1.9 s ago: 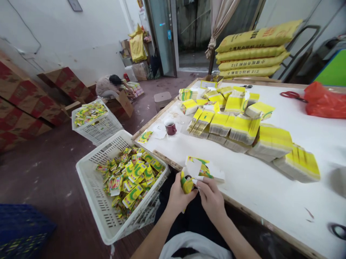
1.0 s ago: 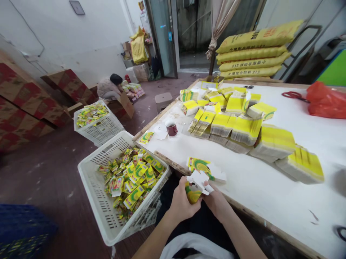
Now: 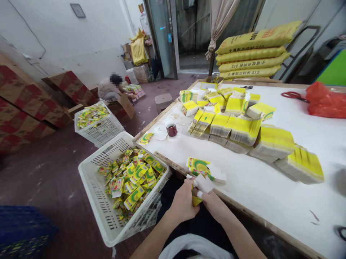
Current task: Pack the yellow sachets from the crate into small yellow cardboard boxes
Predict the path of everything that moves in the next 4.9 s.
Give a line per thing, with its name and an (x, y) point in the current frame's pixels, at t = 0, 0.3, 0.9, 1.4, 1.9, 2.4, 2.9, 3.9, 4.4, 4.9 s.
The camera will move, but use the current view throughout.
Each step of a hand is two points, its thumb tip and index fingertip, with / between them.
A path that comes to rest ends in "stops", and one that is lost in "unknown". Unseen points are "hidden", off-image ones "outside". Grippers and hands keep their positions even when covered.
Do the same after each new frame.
small yellow cardboard box: (198, 191) (193, 190) (195, 190) (168, 175) hidden hidden hidden hidden hidden hidden
small yellow cardboard box: (203, 168) (203, 168) (203, 168) (203, 168) (201, 167) (202, 167) (181, 188) (194, 185) (198, 185) (193, 184)
left hand: (197, 204)/(196, 184) (198, 199)/(200, 182) (195, 205)/(196, 185) (171, 182)/(166, 172) (177, 181)/(178, 180) (180, 183)/(181, 183) (173, 176)/(181, 173) (188, 180)/(190, 179) (180, 178)/(186, 175) (199, 193)/(188, 173)
right hand: (195, 187)/(190, 177) (197, 194)/(191, 180) (202, 197)/(197, 188) (205, 179)/(203, 170) (211, 174)/(212, 171) (210, 175)/(210, 171) (194, 199)/(194, 197) (198, 187)/(196, 185) (203, 186)/(200, 186) (203, 191)/(199, 187)

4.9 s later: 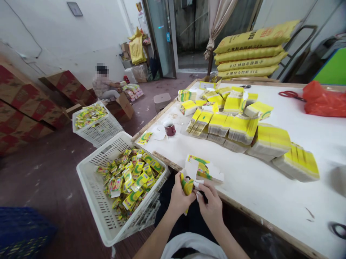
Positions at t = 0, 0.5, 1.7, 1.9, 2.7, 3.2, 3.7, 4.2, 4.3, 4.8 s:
small yellow cardboard box: (189, 182) (196, 195) (192, 190) (194, 190) hidden hidden hidden hidden hidden hidden
small yellow cardboard box: (204, 168) (204, 168) (204, 168) (204, 168) (200, 166) (191, 171) (178, 182) (192, 181) stops
left hand: (197, 192)/(186, 172) (201, 204)/(195, 184) (196, 202)/(193, 184) (197, 204)/(195, 185) (175, 180)/(175, 179) (176, 180)/(180, 175) (167, 176)/(177, 175) (184, 178)/(188, 179) (182, 177)/(185, 177) (198, 197)/(193, 177)

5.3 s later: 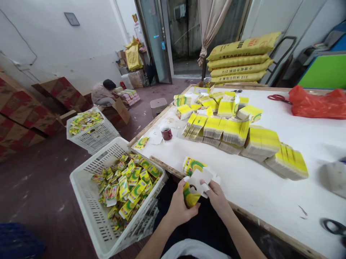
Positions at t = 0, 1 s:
right hand: (198, 182)/(196, 182) (202, 190)/(187, 181)

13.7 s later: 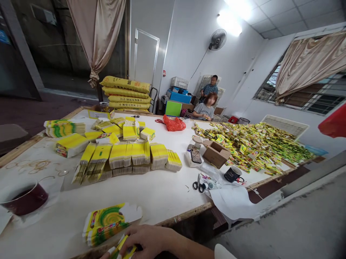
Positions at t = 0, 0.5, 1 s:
small yellow cardboard box: (122, 249) (127, 247) (202, 159)
right hand: outside/(121, 258) outside/(127, 249) (206, 168)/(208, 166)

